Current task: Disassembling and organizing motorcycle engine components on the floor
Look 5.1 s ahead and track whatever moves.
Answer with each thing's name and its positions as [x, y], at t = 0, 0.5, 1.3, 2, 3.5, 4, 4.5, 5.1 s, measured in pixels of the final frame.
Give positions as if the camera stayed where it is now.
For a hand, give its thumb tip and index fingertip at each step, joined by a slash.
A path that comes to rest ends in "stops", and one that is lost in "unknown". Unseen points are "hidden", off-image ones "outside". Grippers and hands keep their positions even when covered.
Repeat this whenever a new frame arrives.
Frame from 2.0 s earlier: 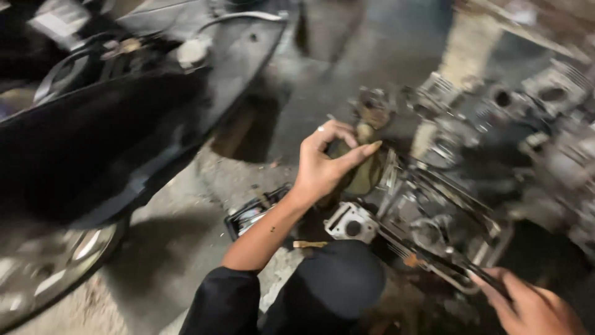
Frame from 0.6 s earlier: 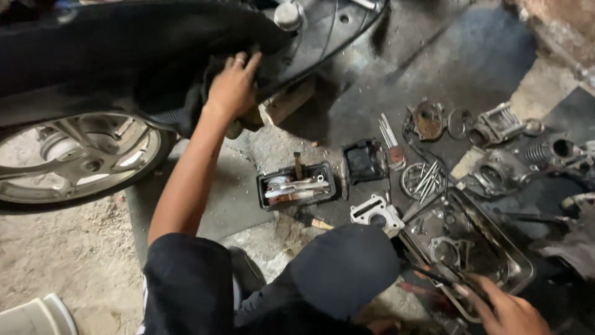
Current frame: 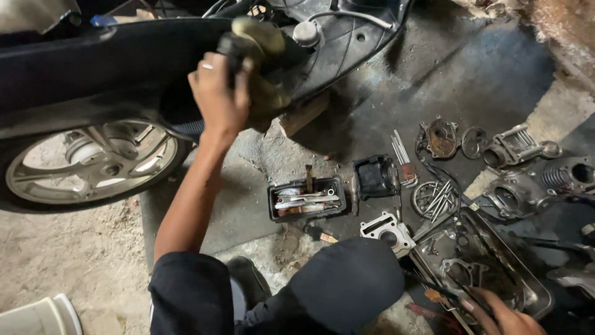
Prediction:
olive and black rag: [256, 63] [279, 43] hidden hidden hidden hidden hidden hidden
T-handle socket wrench: [446, 292] outside outside outside outside outside outside outside
left hand: [244, 68]/[237, 59] [271, 10]/[249, 2] outside/[414, 314] outside outside outside outside outside
right hand: [471, 308]/[476, 295] outside outside outside outside outside outside outside

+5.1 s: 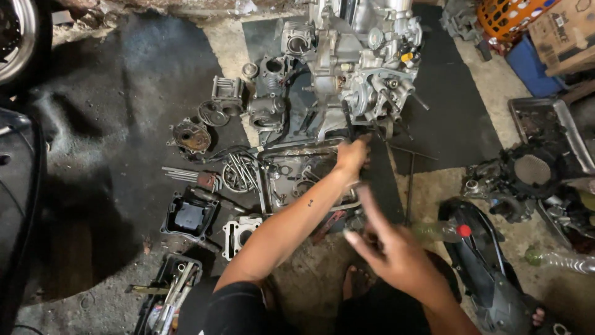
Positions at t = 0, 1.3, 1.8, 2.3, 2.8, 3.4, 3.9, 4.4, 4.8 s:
T-handle socket wrench: [363, 167] [378, 175] [376, 180] [385, 170] [377, 177] [372, 184] [375, 186] [371, 184] [371, 182]
left hand: [365, 136]/[368, 148] [376, 140]/[377, 149] [379, 147]/[384, 148] [384, 138]/[388, 145] [378, 139]/[381, 146] [370, 145]/[374, 148] [371, 143]/[373, 149] stops
right hand: [354, 240]/[363, 190] [443, 220]/[446, 195] [354, 254]/[352, 236] [401, 215]/[418, 185] [402, 223]/[398, 214] [411, 233]/[429, 224] [411, 239]/[410, 232] [384, 247]/[375, 212] [394, 253]/[387, 241]

